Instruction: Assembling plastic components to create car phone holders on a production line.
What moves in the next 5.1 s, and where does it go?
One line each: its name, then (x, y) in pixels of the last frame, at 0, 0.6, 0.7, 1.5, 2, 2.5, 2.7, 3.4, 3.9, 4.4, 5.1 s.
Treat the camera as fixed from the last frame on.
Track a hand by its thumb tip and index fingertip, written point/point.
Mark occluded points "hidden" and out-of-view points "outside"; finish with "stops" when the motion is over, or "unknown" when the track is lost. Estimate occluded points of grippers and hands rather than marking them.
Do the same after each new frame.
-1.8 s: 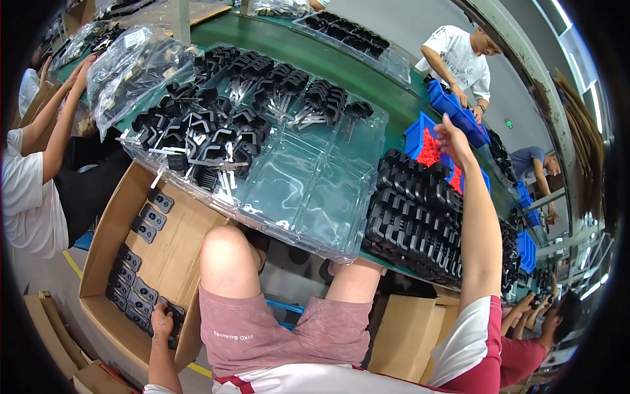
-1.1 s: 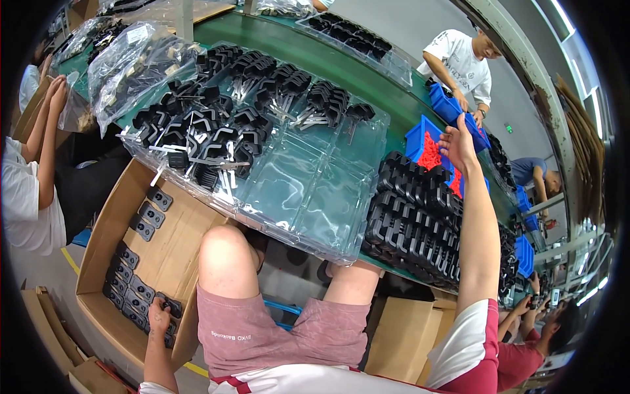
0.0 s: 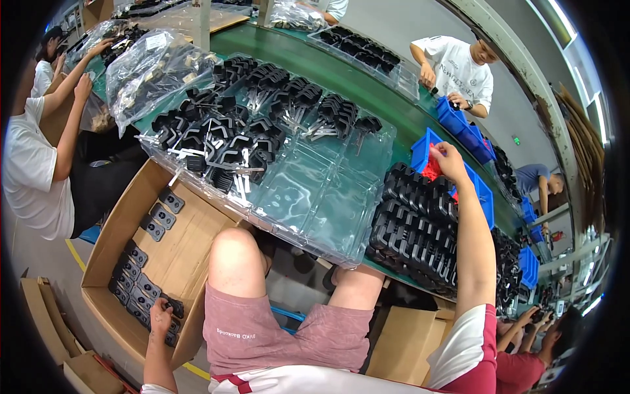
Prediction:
black plastic holder base: (172, 306) (161, 276) (177, 280) (270, 306) (298, 316) (316, 321) (314, 320) (311, 311) (307, 310) (297, 304) (290, 305)
small red plastic button: (432, 148) (477, 197) (466, 219) (364, 289) (312, 302) (315, 304) (316, 305) (313, 296) (309, 296) (300, 288) (294, 289)
black corner claw with metal strip: hidden hidden hidden hidden hidden hidden hidden hidden hidden (483, 293) (499, 300)
left hand: (170, 311)/(167, 305) (161, 285)/(153, 267) (176, 287)/(168, 267) (260, 307)/(279, 281) (290, 315)/(308, 297) (303, 329)/(313, 306) (305, 323)/(319, 301) (307, 304)/(314, 286) (302, 305)/(309, 286) (297, 308)/(308, 285) (294, 309)/(297, 282)
right hand: (436, 149)/(435, 151) (485, 183)/(474, 190) (471, 205)/(464, 222) (373, 289)/(366, 275) (312, 314)/(312, 299) (322, 311)/(324, 290) (349, 328)/(356, 296) (496, 310)/(502, 299) (492, 300)/(495, 294) (486, 296)/(491, 289) (499, 307)/(505, 297)

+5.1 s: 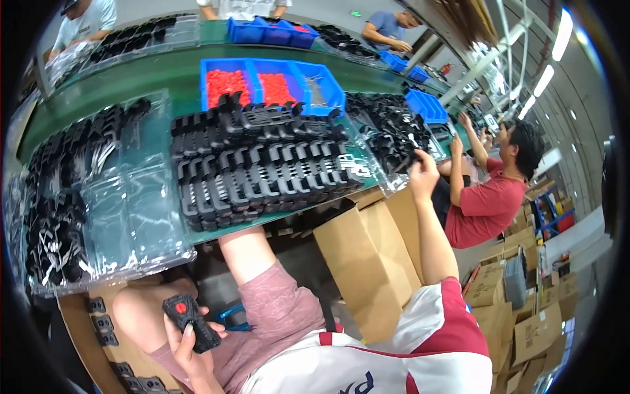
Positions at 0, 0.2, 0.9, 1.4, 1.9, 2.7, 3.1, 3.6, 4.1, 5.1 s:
black plastic holder base: (191, 323) (197, 317) (194, 338) (182, 342) (174, 344) (169, 358) (180, 354) (191, 354) (198, 353) (220, 338)
small red plastic button: (181, 307) (189, 302) (186, 322) (173, 327) (166, 329) (161, 346) (173, 341) (183, 335) (191, 333) (213, 320)
black corner claw with metal strip: (413, 159) (424, 159) (195, 307) (175, 311) (166, 313) (165, 331) (182, 329) (200, 325) (206, 322) (226, 307)
black corner claw with metal strip: hidden hidden hidden hidden hidden (145, 104) (129, 81) (149, 316) (166, 323) (194, 318)
left hand: (194, 325)/(182, 298) (198, 325)/(185, 299) (174, 346)/(185, 315) (162, 353)/(172, 319) (169, 349)/(166, 325) (171, 357)/(165, 348) (184, 359)/(177, 350) (187, 361)/(184, 344) (196, 357)/(195, 346) (214, 329)/(211, 328)
right hand: (419, 165)/(418, 152) (423, 164)/(423, 150) (206, 309)/(184, 286) (185, 322)/(167, 292) (176, 326)/(154, 297) (153, 99)/(146, 94) (135, 88)/(129, 82) (160, 324)/(139, 313) (182, 331)/(160, 321) (200, 256)/(184, 238)

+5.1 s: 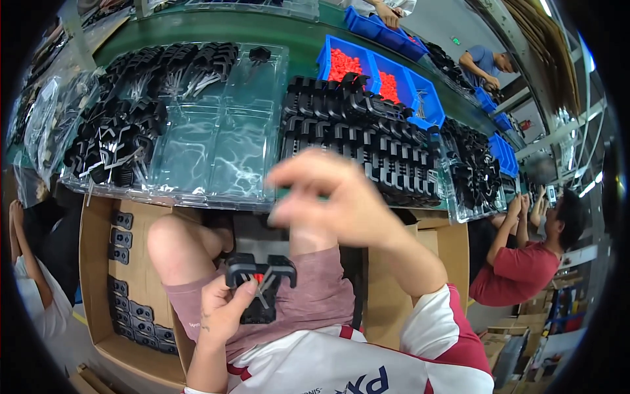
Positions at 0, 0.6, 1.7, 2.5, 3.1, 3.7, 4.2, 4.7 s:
black plastic holder base: (258, 297) (233, 268) (213, 268) (210, 270) (209, 240) (179, 261) (170, 263) (176, 271)
small red plastic button: (259, 278) (225, 239) (198, 239) (195, 249) (188, 221) (160, 246) (149, 249) (167, 244)
black corner claw with metal strip: (280, 269) (241, 215) (210, 205) (205, 214) (188, 193) (156, 224) (145, 229) (146, 243)
black corner claw with metal strip: (240, 269) (200, 228) (168, 230) (168, 248) (157, 226) (140, 248) (131, 254) (136, 262)
black clamp with slotted metal plate: hidden (371, 116) (238, 291) (242, 294) (306, 289) (364, 240) (360, 232) (355, 236)
left hand: (256, 287)/(253, 285) (218, 252)/(224, 261) (206, 275)/(198, 251) (181, 265)/(189, 251) (187, 232)/(192, 221) (157, 251)/(164, 242) (146, 254)/(151, 241) (149, 261)/(156, 248)
right hand: (292, 208)/(283, 184) (386, 158)/(383, 137) (271, 301)/(262, 306) (254, 302)/(243, 306) (308, 290)/(311, 289) (375, 234)/(364, 236) (368, 226)/(358, 223) (368, 220)/(357, 226)

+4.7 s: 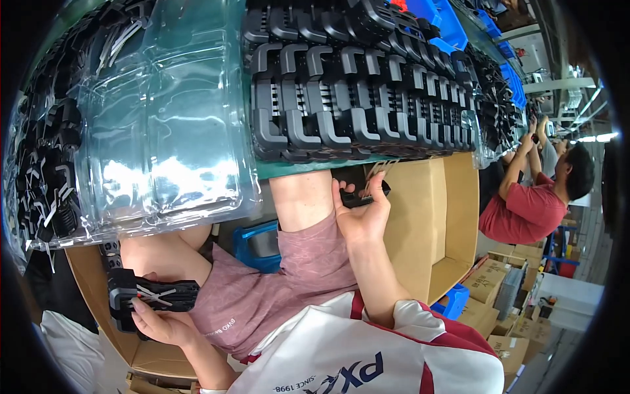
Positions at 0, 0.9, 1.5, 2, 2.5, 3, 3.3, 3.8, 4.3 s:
black plastic holder base: (164, 295) (204, 291) (194, 319) (204, 308) (240, 328) (205, 323) (198, 320) (188, 334) (188, 341)
small red plastic button: (139, 281) (174, 264) (161, 292) (174, 282) (214, 303) (173, 291) (168, 290) (159, 308) (157, 316)
black corner claw with metal strip: (122, 280) (166, 224) (152, 254) (171, 239) (235, 264) (175, 240) (164, 245) (146, 267) (138, 282)
black corner claw with metal strip: (122, 308) (138, 262) (125, 287) (132, 278) (167, 305) (127, 287) (130, 283) (124, 301) (123, 308)
black clamp with slotted metal plate: (365, 191) (273, 325) (238, 328) (240, 338) (271, 355) (242, 356) (231, 352) (225, 365) (227, 371)
left hand: (134, 299)/(134, 280) (175, 289)/(180, 280) (180, 331)/(169, 306) (232, 337)/(193, 300) (261, 346)/(227, 313) (230, 339)/(114, 269) (213, 340)/(113, 290) (209, 350)/(108, 309) (207, 355)/(111, 312)
right hand: (379, 169)/(366, 177) (295, 338)/(289, 347) (255, 337)/(246, 345) (264, 342)/(254, 348) (251, 337)/(206, 276) (364, 146)/(331, 60) outside outside outside

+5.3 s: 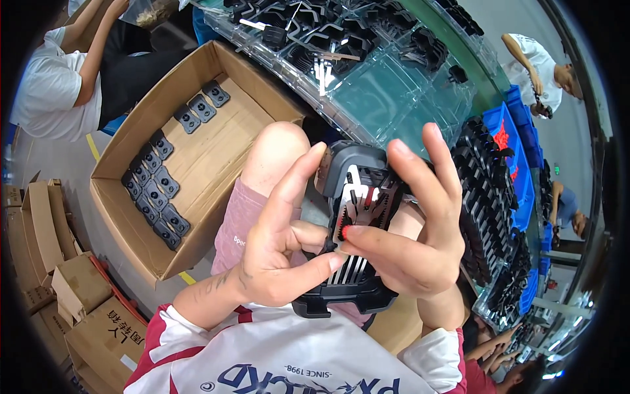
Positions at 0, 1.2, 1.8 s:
black corner claw with metal strip: (344, 163) (358, 173) (359, 177)
left hand: (327, 257)/(307, 152) (328, 259)/(321, 165) (331, 251)/(334, 164)
right hand: (351, 243)/(357, 228) (356, 237)/(358, 222) (359, 229)/(365, 220)

